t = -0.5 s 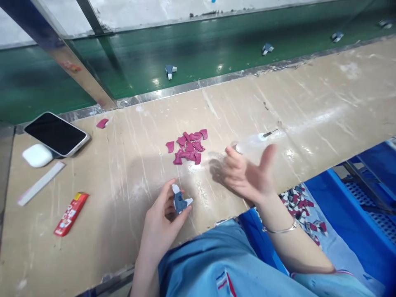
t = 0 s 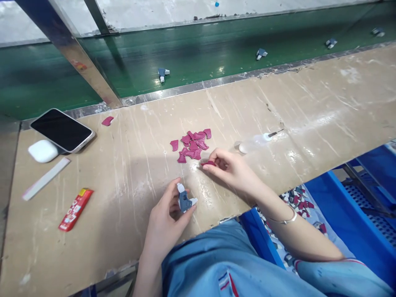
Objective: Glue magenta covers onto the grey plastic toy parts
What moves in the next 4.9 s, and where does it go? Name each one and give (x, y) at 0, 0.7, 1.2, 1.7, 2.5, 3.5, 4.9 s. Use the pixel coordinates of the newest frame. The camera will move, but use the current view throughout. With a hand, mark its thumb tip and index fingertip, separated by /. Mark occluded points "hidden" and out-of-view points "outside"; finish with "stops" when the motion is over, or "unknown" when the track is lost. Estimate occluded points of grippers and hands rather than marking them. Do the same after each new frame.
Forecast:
grey plastic toy part: (184, 200) (180, 204) (181, 201) (181, 200) (175, 199) (178, 200) (191, 200)
magenta plastic cover: (209, 164) (199, 167) (191, 182) (179, 205) (175, 201) (176, 203) (193, 207)
left hand: (192, 203)/(182, 180) (188, 204)/(176, 182) (190, 204)/(178, 179) (189, 211)/(180, 180) (186, 212)/(171, 182) (185, 206)/(173, 182) (198, 208)/(187, 208)
right hand: (200, 167)/(208, 168) (198, 167)/(195, 166) (198, 195)/(185, 196) (186, 211)/(174, 219) (184, 208)/(175, 214) (188, 205)/(201, 201) (194, 199)/(184, 202)

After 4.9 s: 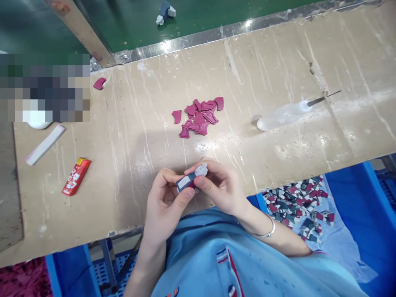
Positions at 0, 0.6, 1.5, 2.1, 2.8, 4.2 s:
translucent glue bottle: (283, 116) (283, 116) (283, 116) (250, 138) (235, 170) (232, 184)
grey plastic toy part: (189, 179) (233, 147) (309, 142) stops
grey plastic toy part: (165, 12) outside (160, 89) (171, 174) (172, 178) (171, 178)
magenta plastic cover: (189, 186) (238, 148) (312, 141) stops
left hand: (196, 188)/(185, 186) (163, 43)/(153, 41) unknown
right hand: (190, 179)/(181, 180) (236, 150)/(216, 142) (334, 135)/(275, 129) (273, 116)/(240, 141) (208, 182)/(207, 162) (196, 192)/(201, 176)

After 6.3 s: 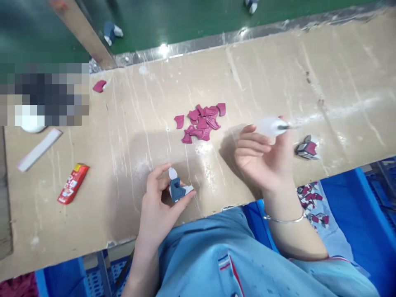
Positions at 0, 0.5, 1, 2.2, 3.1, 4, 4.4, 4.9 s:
translucent glue bottle: (270, 127) (275, 119) stops
grey plastic toy part: (177, 188) (177, 183) (175, 181) (172, 179) (169, 189) (177, 183) (186, 181) (185, 182)
magenta plastic cover: hidden (198, 131) (184, 176) (174, 180) (168, 193) (176, 184) (184, 189) (183, 188)
left hand: (189, 189)/(169, 166) (185, 184)/(168, 163) (187, 184)/(172, 161) (183, 187)/(170, 161) (183, 194)/(173, 168) (178, 187)/(171, 173) (186, 190)/(173, 170) (186, 189)/(175, 175)
right hand: (268, 119)/(249, 133) (193, 137)/(196, 130) (189, 173)/(181, 168) (185, 188)/(168, 191) (183, 198)/(174, 188) (183, 198)/(194, 190) (186, 185)/(184, 173) (188, 185)/(184, 172)

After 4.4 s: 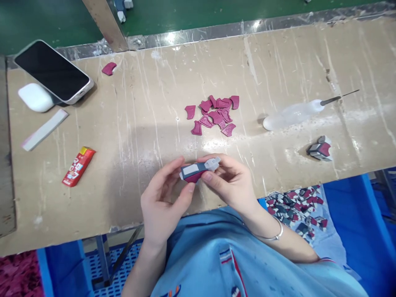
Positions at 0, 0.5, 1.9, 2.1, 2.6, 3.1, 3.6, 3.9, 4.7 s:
translucent glue bottle: (292, 116) (292, 116) (292, 116) (292, 116) (292, 116) (292, 116) (292, 116) (293, 111) (248, 168)
grey plastic toy part: (198, 169) (196, 169) (202, 170) (205, 168) (281, 159) (294, 153) stops
grey plastic toy part: outside outside outside outside outside outside hidden (233, 108) (191, 173)
magenta plastic cover: (194, 177) (193, 176) (198, 178) (201, 176) (270, 164) (295, 155) stops
left hand: (194, 180)/(184, 159) (195, 179)/(184, 164) (201, 172)/(195, 163) (202, 173)/(197, 162) (168, 85)/(162, 82) (226, 23)/(218, 2) outside (177, 141)/(163, 105) (203, 178)/(194, 149)
right hand: (199, 173)/(194, 163) (199, 173)/(193, 162) (196, 172)/(196, 167) (204, 172)/(199, 166) (287, 161)/(275, 152) (350, 150)/(338, 140) (344, 126)/(281, 137) (305, 94)/(281, 112) (238, 177)/(234, 157)

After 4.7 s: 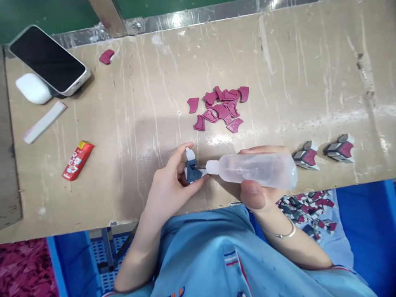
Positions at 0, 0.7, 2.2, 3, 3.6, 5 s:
translucent glue bottle: (255, 169) (260, 170) (273, 180) (265, 164) (306, 110) (306, 110)
grey plastic toy part: (192, 169) (193, 168) (194, 167) (194, 168) (191, 174) (181, 170)
left hand: (204, 176)/(196, 145) (206, 175)/(195, 145) (202, 176)/(193, 145) (205, 175)/(194, 145) (199, 172)/(181, 142) (196, 172)/(182, 142)
right hand: (243, 180)/(239, 156) (241, 180)/(240, 157) (250, 190)/(245, 165) (256, 176)/(249, 151) (243, 120)/(221, 117) (199, 125)/(196, 126)

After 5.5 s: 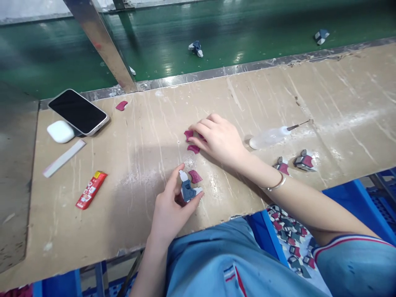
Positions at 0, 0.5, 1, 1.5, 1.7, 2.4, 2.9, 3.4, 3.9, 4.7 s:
grey plastic toy part: (187, 190) (182, 184) (176, 183) (182, 184) (183, 184) (174, 185) (132, 193) (121, 197) (153, 192) (197, 198)
grey plastic toy part: (196, 49) (196, 49) (196, 49) (196, 49) (196, 49) (196, 49) (164, 62) (145, 70) (160, 118) (160, 118)
magenta plastic cover: (189, 134) (186, 178) (187, 187) (184, 187) (185, 187) (176, 190) (131, 197) (119, 202) (154, 199) (203, 205)
left hand: (199, 192)/(185, 165) (192, 185)/(175, 163) (190, 185)/(172, 163) (192, 191)/(180, 166) (191, 191)/(181, 167) (180, 189)/(171, 169) (127, 191)/(125, 174) (133, 191)/(137, 193) (160, 194)/(166, 183) (215, 210)/(205, 191)
right hand: (188, 136)/(188, 134) (189, 172)/(189, 177) (203, 198)/(183, 198) (198, 198)/(182, 198) (194, 196)/(182, 200) (194, 189)/(186, 196) (122, 66)/(119, 55) (141, 73)/(143, 73) (156, 172)/(144, 162) (208, 203)/(195, 196)

